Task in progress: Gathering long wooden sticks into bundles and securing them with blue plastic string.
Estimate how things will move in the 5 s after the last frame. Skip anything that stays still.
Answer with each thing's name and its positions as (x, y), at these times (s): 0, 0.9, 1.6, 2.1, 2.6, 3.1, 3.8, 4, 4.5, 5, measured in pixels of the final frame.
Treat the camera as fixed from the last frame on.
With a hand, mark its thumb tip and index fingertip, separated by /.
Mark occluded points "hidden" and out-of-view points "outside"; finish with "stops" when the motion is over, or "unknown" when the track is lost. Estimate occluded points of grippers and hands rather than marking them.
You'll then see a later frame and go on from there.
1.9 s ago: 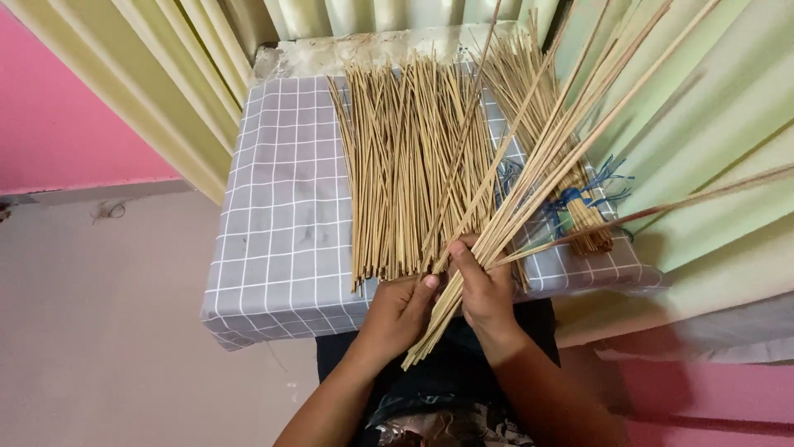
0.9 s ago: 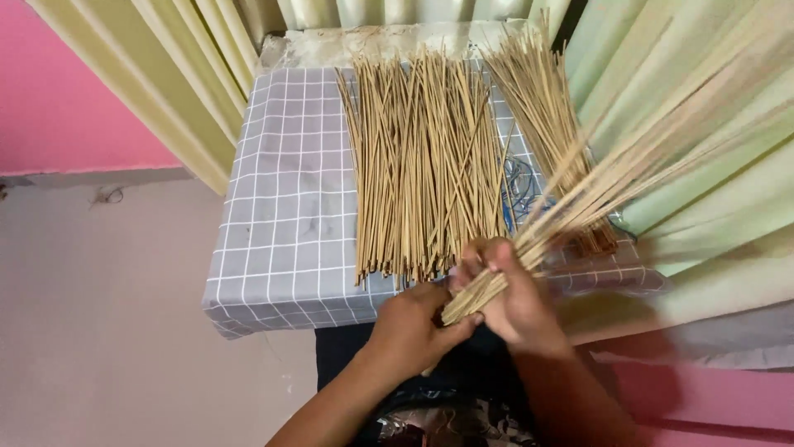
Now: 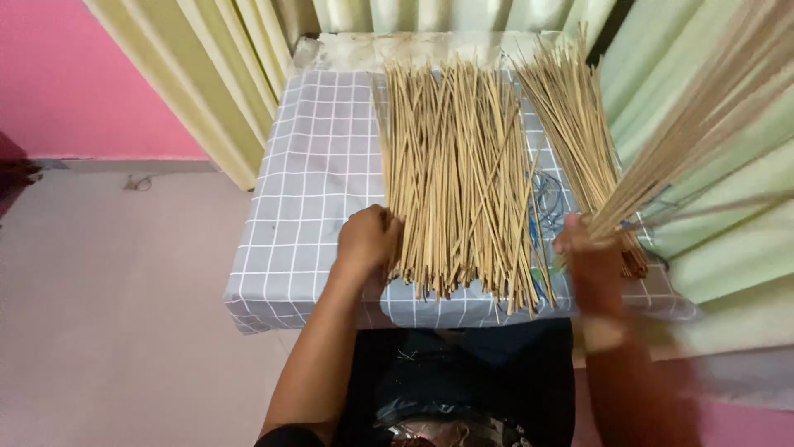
large bunch of long wooden sticks: (676, 137) (666, 98) (566, 122) (624, 156) (648, 165) (650, 160) (639, 154) (656, 175) (650, 168) (643, 177)
small handful of wooden sticks: (383, 168) (368, 143) (497, 132) (513, 156) (506, 156) (513, 155) (530, 166) (516, 145) (549, 171) (557, 180)
left hand: (396, 223)/(386, 226) (364, 198)/(356, 207) (461, 258)/(463, 253) (481, 284)/(477, 280) (472, 277)/(467, 293) (467, 272)/(460, 302) (474, 283)/(468, 304) (471, 277)/(460, 305) (468, 280)/(457, 313) (470, 281)/(459, 311)
right hand: (576, 214)/(568, 227) (572, 220)/(558, 235) (488, 244)/(480, 234) (499, 246)/(492, 239) (506, 246)/(501, 238) (504, 246)/(495, 237) (495, 247)/(494, 247) (508, 244)/(500, 244) (491, 249)/(492, 237) (501, 245)/(497, 237)

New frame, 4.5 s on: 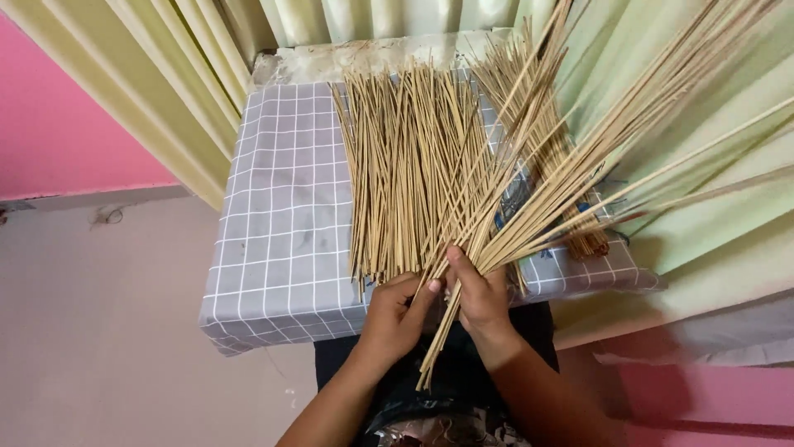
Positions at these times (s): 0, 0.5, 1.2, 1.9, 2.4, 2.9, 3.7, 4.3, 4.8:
large bunch of long wooden sticks: (592, 155) (586, 165) (593, 168) (715, 193) (616, 115) (618, 111) (658, 123) (586, 123) (622, 161)
small handful of wooden sticks: hidden hidden hidden hidden (356, 185) (353, 186) (352, 118) (460, 149) (415, 166)
left hand: (434, 281)/(427, 314) (436, 282)/(429, 312) (459, 319)/(441, 329) (422, 289)/(413, 279) (368, 216)/(357, 218) (362, 219)/(355, 231) (346, 203)/(360, 211) (439, 262)/(440, 286) (421, 261)/(427, 287)
right hand: (455, 248)/(456, 237) (464, 243)/(460, 235) (472, 249)/(460, 239) (667, 257)/(662, 227) (510, 214)/(516, 231) (517, 213)/(521, 235) (542, 201)/(531, 231) (446, 247)/(449, 244) (470, 241)/(465, 233)

